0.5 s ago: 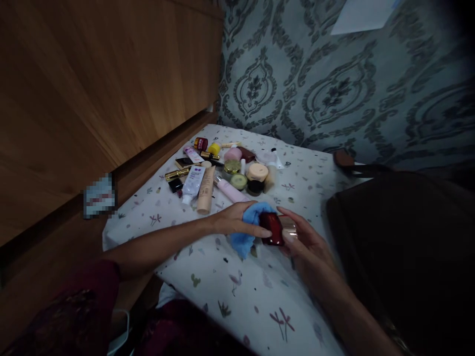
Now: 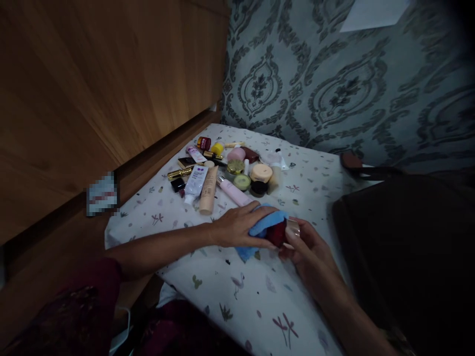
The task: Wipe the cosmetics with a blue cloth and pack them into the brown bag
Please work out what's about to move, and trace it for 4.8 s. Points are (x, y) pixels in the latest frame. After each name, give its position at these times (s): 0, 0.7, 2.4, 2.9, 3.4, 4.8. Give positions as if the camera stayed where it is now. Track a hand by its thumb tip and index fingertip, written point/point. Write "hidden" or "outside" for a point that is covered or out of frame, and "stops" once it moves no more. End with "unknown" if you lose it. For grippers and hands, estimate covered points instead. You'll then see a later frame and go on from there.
blue cloth: (261, 227) (262, 219) (274, 222) (284, 227) (289, 234) (277, 218)
red jar with gold lid: (282, 232) (280, 229) (296, 225) (297, 222) (302, 224) (303, 224)
left hand: (278, 252)/(281, 212) (272, 236)/(278, 213) (264, 229)/(288, 217) (265, 227)/(301, 226) (268, 232)/(307, 242) (265, 230)/(295, 212)
right hand: (286, 227)/(281, 222) (283, 227)/(281, 223) (305, 221)/(292, 221) (306, 218)/(298, 222) (311, 224)/(306, 234) (318, 221)/(298, 217)

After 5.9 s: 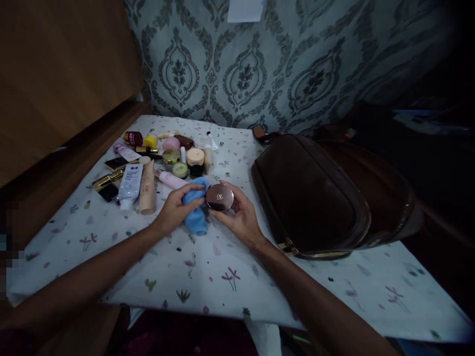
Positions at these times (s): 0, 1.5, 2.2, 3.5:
blue cloth: (195, 208) (199, 192) (199, 203) (338, 186)
red jar with gold lid: (219, 198) (215, 199) (223, 191) (418, 156)
left hand: (205, 199)/(206, 188) (206, 201)/(209, 187) (207, 188)/(208, 179) (327, 198)/(364, 193)
right hand: (209, 210)/(216, 183) (208, 211)/(214, 187) (216, 204)/(230, 180) (446, 150)/(417, 136)

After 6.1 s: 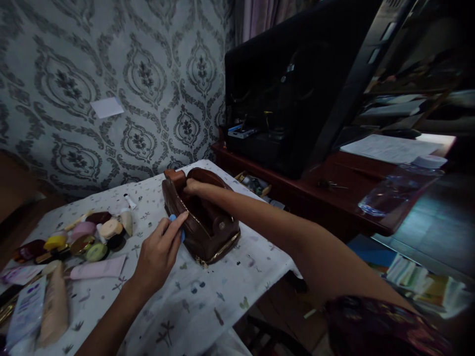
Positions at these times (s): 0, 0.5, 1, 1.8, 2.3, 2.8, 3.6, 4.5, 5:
blue cloth: (174, 221) (175, 221) (158, 245) (138, 262) (125, 268) (122, 267) (123, 264) (95, 220) (95, 222)
round jar with peach lid: (111, 228) (111, 228) (111, 228) (111, 228) (111, 228) (111, 228) (111, 228) (119, 221) (117, 224)
left hand: (179, 232)/(187, 213) (180, 231)/(187, 211) (157, 246)/(163, 230) (133, 267)/(140, 264) (119, 268)/(126, 261) (114, 267)/(119, 265) (115, 268)/(121, 264) (87, 222)/(96, 219) unknown

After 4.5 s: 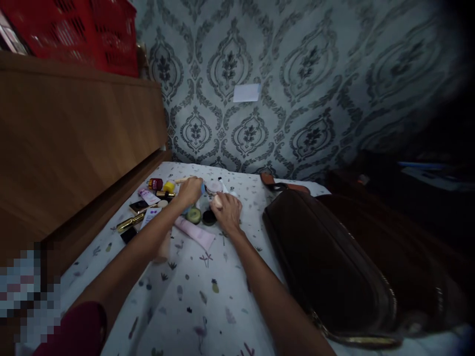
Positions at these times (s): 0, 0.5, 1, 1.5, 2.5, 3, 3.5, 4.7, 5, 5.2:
blue cloth: (203, 189) (198, 189) (194, 189) (197, 191) (204, 194) (186, 211) (199, 213) (196, 238) (198, 233) (195, 226)
dark red bottle with white cap: (198, 186) (198, 186) (198, 186) (198, 186) (208, 192) (207, 200) (209, 203) (215, 247) (215, 257) (217, 259)
right hand: (213, 203)/(217, 194) (212, 204)/(212, 198) (206, 216)/(211, 200) (215, 214)/(213, 203) (216, 211)/(214, 199) (219, 210)/(216, 198) (220, 208)/(216, 197) (214, 230)/(207, 225) (220, 240)/(216, 239) (231, 248)/(218, 241)

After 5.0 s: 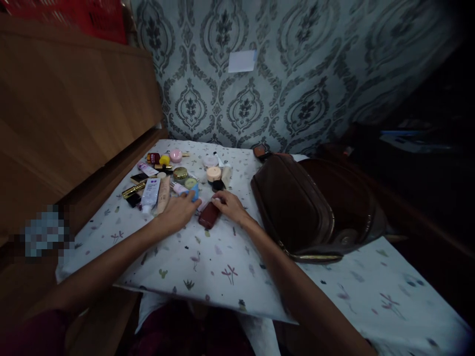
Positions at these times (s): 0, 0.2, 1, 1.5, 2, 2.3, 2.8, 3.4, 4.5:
blue cloth: (194, 194) (192, 189) (199, 186) (217, 212) (194, 210) (190, 212) (215, 199) (201, 200) (195, 212)
dark red bottle with white cap: (210, 214) (211, 215) (206, 221) (206, 221) (207, 220) (207, 218) (225, 205) (220, 204) (217, 201)
pale pink tube: (180, 188) (190, 197) (175, 188) (176, 196) stops
left hand: (189, 205)/(197, 204) (187, 204)/(197, 201) (194, 192)/(199, 194) (211, 226)/(220, 219) (196, 229)/(195, 217) (194, 226)/(193, 219) (211, 218)/(224, 211) (200, 214)/(202, 216) (204, 194)/(208, 196)
right hand: (213, 200)/(211, 200) (223, 205)/(212, 201) (220, 221)/(212, 211) (217, 224)/(217, 222) (216, 225)/(214, 217) (216, 222)/(216, 214) (224, 206)/(227, 206) (230, 200)/(232, 200) (229, 202)/(229, 195)

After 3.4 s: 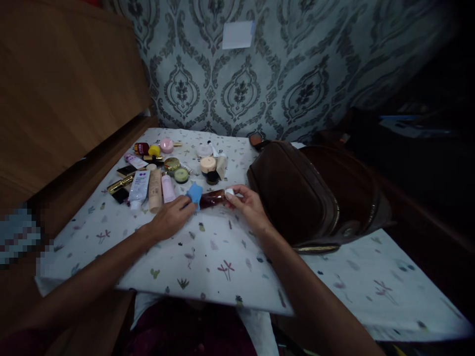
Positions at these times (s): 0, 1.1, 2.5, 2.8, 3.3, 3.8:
blue cloth: (194, 194) (188, 207) (259, 179) (302, 177) (308, 172) (308, 173)
dark red bottle with white cap: (215, 198) (212, 195) (300, 152) (362, 145) (350, 157) hidden
left hand: (194, 209)/(196, 210) (198, 188)/(202, 189) (278, 142)/(267, 158) (339, 135)/(318, 149) (322, 176)/(317, 167) (321, 181)/(311, 171)
right hand: (225, 193)/(227, 193) (224, 196)/(224, 188) (344, 143)/(334, 134) (420, 126)/(407, 120) (371, 145)/(357, 138) (325, 148)/(314, 152)

